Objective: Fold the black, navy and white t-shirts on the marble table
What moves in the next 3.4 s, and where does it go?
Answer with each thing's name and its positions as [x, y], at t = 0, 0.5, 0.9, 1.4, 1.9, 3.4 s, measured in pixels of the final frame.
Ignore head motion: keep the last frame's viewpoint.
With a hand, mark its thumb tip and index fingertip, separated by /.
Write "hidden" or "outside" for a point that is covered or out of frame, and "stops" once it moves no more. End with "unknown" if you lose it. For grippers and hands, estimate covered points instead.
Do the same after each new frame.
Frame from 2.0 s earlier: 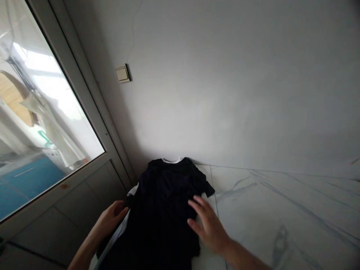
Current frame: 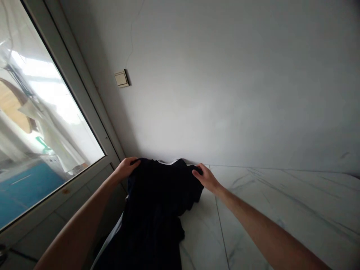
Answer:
navy t-shirt: [156, 214] outside [275, 226] [248, 212] [264, 229] [272, 227]
left hand: [142, 161]/[139, 166] [179, 220]/[178, 211] [218, 165]/[212, 170] [213, 161]/[211, 160] outside/[238, 248] [251, 267]/[251, 262]
right hand: [192, 170]/[194, 169] outside [284, 171]/[296, 176] [263, 168]/[261, 165] outside outside

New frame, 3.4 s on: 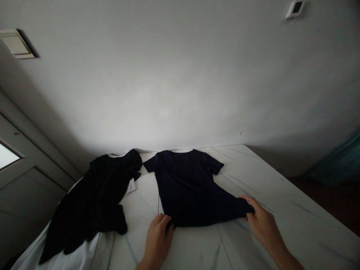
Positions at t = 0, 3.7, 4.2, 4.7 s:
navy t-shirt: [191, 191] [183, 212] [185, 214] [186, 211]
right hand: [248, 211]/[238, 197] [205, 234]/[202, 229] [246, 262]/[239, 253] [242, 209]/[235, 204]

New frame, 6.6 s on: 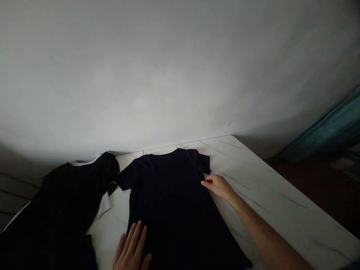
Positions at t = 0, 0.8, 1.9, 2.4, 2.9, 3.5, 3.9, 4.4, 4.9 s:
navy t-shirt: [174, 210] [174, 217] [175, 222] [179, 223] [178, 225] [174, 202] [173, 196] [172, 191] [171, 188]
right hand: [202, 183]/[209, 189] [201, 182]/[203, 182] [226, 246]/[230, 243] [245, 257]/[234, 234] [250, 246]/[241, 234] [194, 155]/[194, 155] [193, 150]/[194, 151] [180, 150]/[182, 152] [177, 151]/[175, 147]

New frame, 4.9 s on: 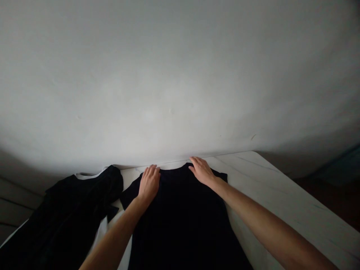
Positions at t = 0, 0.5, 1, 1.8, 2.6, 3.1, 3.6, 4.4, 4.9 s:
navy t-shirt: [181, 219] [185, 238] [179, 242] [182, 246] [184, 266] [196, 269] stops
left hand: [159, 178]/[160, 171] [172, 232]/[170, 210] outside outside unknown
right hand: [189, 170]/[187, 164] [191, 216]/[189, 194] [218, 175]/[223, 173] [218, 169]/[218, 165] outside outside outside [127, 232]/[130, 232] [135, 229]/[134, 232]

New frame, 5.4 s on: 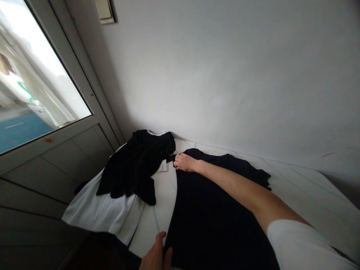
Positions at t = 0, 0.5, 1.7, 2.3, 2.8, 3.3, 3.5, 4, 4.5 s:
navy t-shirt: [218, 210] [216, 205] [211, 187] [210, 186] [211, 189] [210, 184] [209, 185] [212, 183] [213, 183]
right hand: [176, 169]/[176, 167] [191, 152]/[189, 150] [192, 146]/[192, 145] [231, 154]/[232, 156] [255, 162]/[256, 165] [264, 161]/[264, 165] [265, 163]/[266, 166] [268, 162]/[268, 160] [263, 173]/[262, 174]

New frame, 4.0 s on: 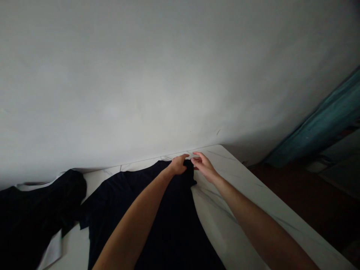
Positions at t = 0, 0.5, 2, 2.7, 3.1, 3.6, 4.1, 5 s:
navy t-shirt: [147, 219] [147, 221] [151, 235] [151, 236] [152, 260] [155, 269] outside outside
left hand: [185, 168]/[190, 158] [185, 166]/[192, 163] [190, 190]/[201, 191] [196, 184]/[197, 183] outside/[153, 255] outside outside outside
right hand: [189, 161]/[190, 157] [188, 176]/[189, 175] outside outside outside outside outside outside

